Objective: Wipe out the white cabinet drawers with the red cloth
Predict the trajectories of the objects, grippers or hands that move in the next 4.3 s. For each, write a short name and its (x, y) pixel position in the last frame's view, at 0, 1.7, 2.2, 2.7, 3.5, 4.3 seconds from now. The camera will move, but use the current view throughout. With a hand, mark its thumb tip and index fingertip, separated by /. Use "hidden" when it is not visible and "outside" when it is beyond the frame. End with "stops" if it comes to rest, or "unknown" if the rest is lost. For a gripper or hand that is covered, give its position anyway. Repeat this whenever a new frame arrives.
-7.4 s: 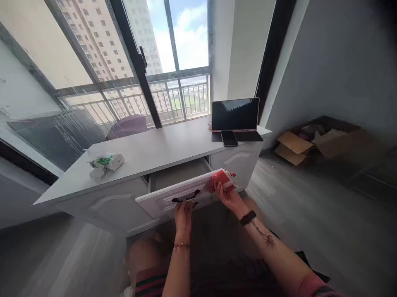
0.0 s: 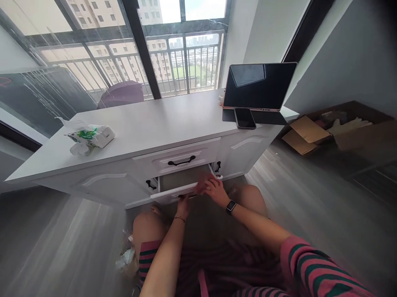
red cloth: (204, 183) (163, 202) (187, 194) (211, 187) (204, 188) (200, 234)
white drawer with black handle: (186, 192) (189, 189) (187, 189) (186, 179) stops
right hand: (207, 192)/(202, 191) (170, 198)/(168, 195) unknown

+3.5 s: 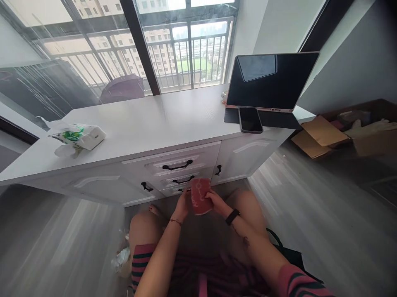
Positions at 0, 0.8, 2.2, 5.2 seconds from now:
red cloth: (200, 196) (188, 260) (185, 268) (243, 203)
white drawer with black handle: (176, 164) (176, 164) (176, 164) (180, 216)
right hand: (205, 197)/(203, 193) (198, 258)/(196, 248) (188, 276)/(184, 260) (238, 190)/(237, 195)

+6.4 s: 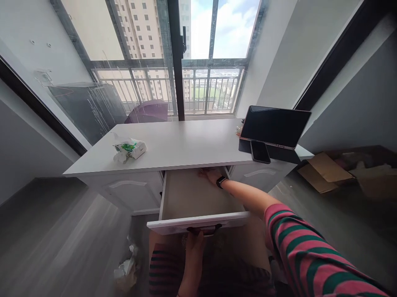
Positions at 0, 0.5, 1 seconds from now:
red cloth: (203, 173) (191, 185) (181, 211)
right hand: (203, 174)/(202, 170) (195, 188)/(190, 184) (189, 213)/(180, 215)

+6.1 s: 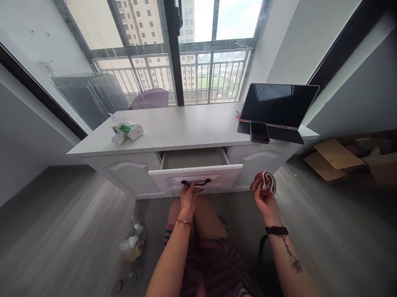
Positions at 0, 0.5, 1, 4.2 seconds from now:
red cloth: (265, 183) (261, 209) (256, 209) (212, 191)
white drawer with black handle: (195, 179) (194, 162) stops
white drawer with black handle: (198, 191) (198, 191) (198, 191) (192, 211)
left hand: (195, 182)/(190, 188) (193, 165)/(188, 170) (193, 161)/(189, 165) (197, 215)/(194, 212)
right hand: (262, 186)/(260, 177) (259, 209)/(260, 201) (256, 208)/(256, 201) (212, 187)/(211, 185)

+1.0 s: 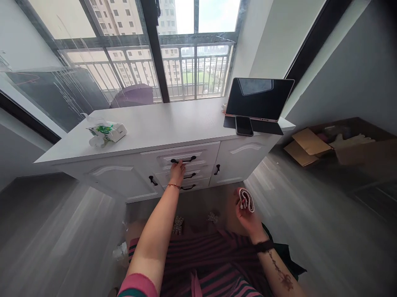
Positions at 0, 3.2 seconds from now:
red cloth: (244, 200) (203, 187)
white drawer with black handle: (188, 176) (185, 210)
left hand: (182, 160)/(178, 164) (190, 212)/(187, 209)
right hand: (244, 198)/(243, 192) (203, 183)/(201, 181)

